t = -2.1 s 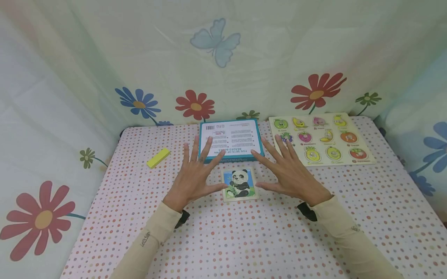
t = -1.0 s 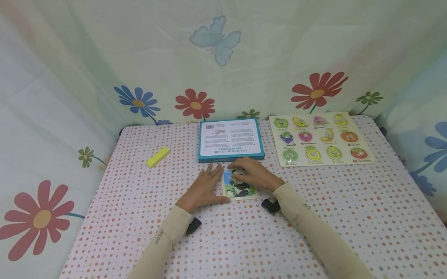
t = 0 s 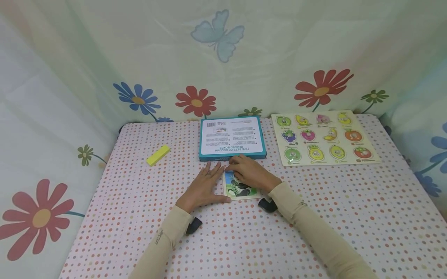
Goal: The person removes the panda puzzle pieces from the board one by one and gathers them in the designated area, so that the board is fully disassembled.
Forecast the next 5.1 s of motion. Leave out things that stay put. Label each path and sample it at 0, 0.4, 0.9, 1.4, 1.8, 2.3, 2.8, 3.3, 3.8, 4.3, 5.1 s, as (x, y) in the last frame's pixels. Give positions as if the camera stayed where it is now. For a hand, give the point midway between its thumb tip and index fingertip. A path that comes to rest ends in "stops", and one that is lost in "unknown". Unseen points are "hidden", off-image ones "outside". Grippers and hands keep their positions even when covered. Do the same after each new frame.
blue sky corner puzzle piece: (229, 176) (229, 175) (228, 174) (230, 173) (246, 168) (267, 174) stops
right hand: (239, 171) (238, 170) (238, 171) (239, 169) (257, 163) (280, 169) (279, 171) (268, 164) (242, 174) (243, 175) (248, 172)

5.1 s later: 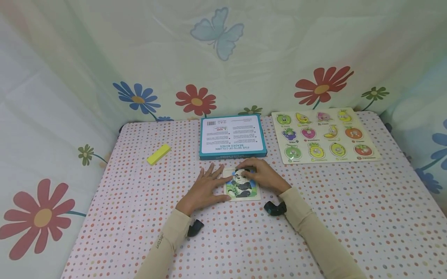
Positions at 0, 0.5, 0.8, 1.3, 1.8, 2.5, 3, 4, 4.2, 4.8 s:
panda face puzzle piece: (239, 174) (239, 174) (239, 174) (239, 173) (239, 172) (278, 169) (288, 173) stops
right hand: (248, 171) (248, 170) (249, 169) (248, 169) (250, 168) (289, 165) (299, 170) (297, 170) stops

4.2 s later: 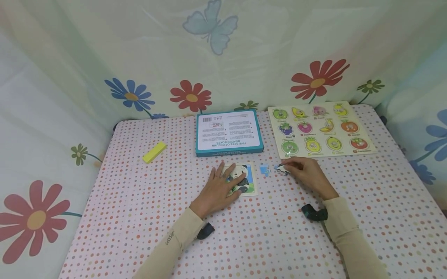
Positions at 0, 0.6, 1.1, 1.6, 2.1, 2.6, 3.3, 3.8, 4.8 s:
panda ear corner puzzle piece: (246, 170) (246, 170) (246, 170) (246, 170) (246, 170) (247, 171) (246, 169) (253, 164) (298, 169)
right hand: (293, 165) (292, 164) (257, 168) (253, 172) (253, 172) (254, 169) (256, 166) (265, 159) (309, 163)

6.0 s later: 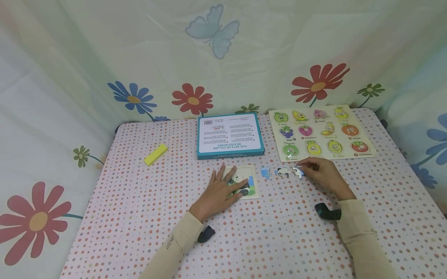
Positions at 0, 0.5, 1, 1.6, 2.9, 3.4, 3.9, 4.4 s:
sky and bamboo puzzle piece: hidden hidden (230, 182) (230, 182) (229, 182) (230, 181) (230, 180) (240, 172)
right hand: (310, 166) (310, 163) (288, 157) (243, 175) (242, 176) (242, 178) (242, 178) (253, 170)

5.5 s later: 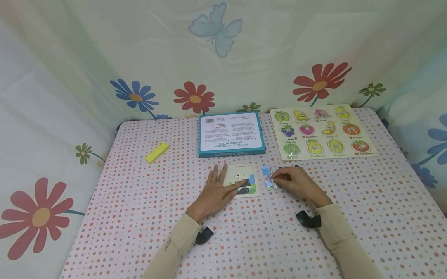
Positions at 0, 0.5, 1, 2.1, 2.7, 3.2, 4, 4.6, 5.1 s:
panda body puzzle piece: (241, 179) (241, 179) (241, 179) (241, 179) (240, 178) (240, 178) (241, 176) (245, 172) (267, 167)
right hand: (283, 181) (283, 180) (277, 174) (250, 174) (249, 174) (249, 174) (250, 171) (255, 167) (280, 165)

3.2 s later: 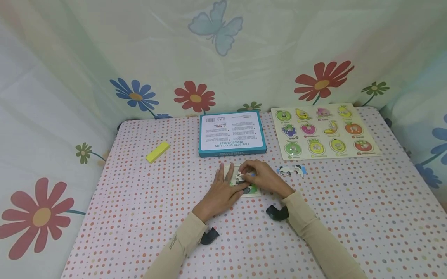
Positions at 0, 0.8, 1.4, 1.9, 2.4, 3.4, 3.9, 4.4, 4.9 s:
panda body puzzle piece: (241, 178) (241, 176) (245, 172) (268, 167) (288, 179) (288, 184) (289, 187) hidden hidden
right hand: (250, 174) (251, 171) (256, 167) (281, 165) (302, 176) (302, 181) (286, 170) (260, 176) (260, 177)

